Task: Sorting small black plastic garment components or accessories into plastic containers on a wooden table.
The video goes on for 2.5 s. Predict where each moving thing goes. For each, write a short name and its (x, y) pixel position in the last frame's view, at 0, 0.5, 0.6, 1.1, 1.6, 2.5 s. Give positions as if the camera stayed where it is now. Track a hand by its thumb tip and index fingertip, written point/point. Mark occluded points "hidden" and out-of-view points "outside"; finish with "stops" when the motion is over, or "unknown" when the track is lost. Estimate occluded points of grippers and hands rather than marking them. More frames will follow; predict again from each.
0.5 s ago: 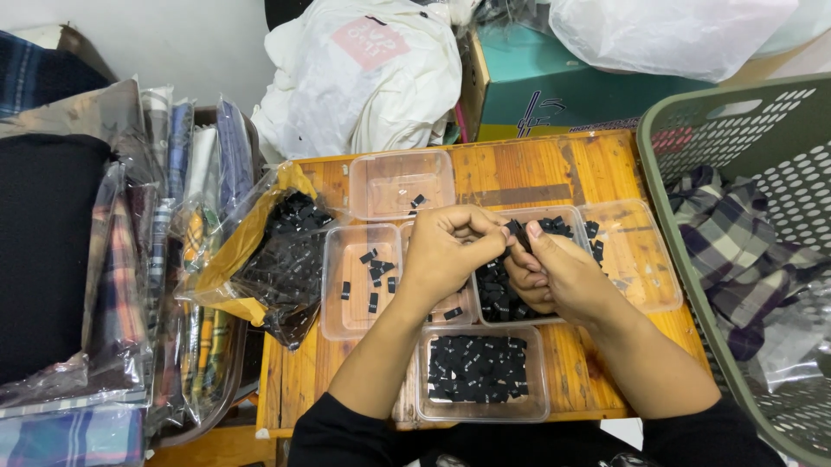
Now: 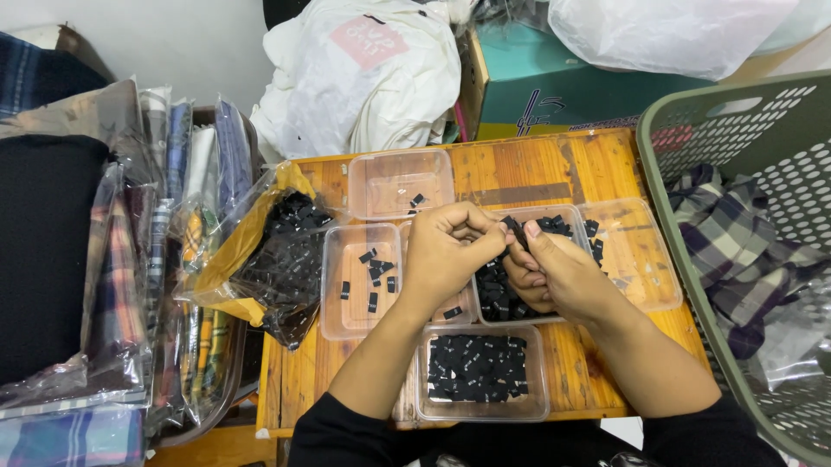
thread snips with black blades: (525, 243) (523, 243) (523, 243) (525, 242) (545, 237) (559, 226)
left hand: (511, 230)/(503, 234) (509, 229)/(503, 233) (509, 230)/(503, 235) (509, 229)/(503, 234) (505, 230)/(510, 231) (491, 243)/(500, 236)
right hand: (533, 218)/(531, 268) (533, 219)/(532, 269) (532, 219)/(531, 270) (532, 218)/(533, 269) (556, 208)/(535, 253) (524, 230)/(520, 228)

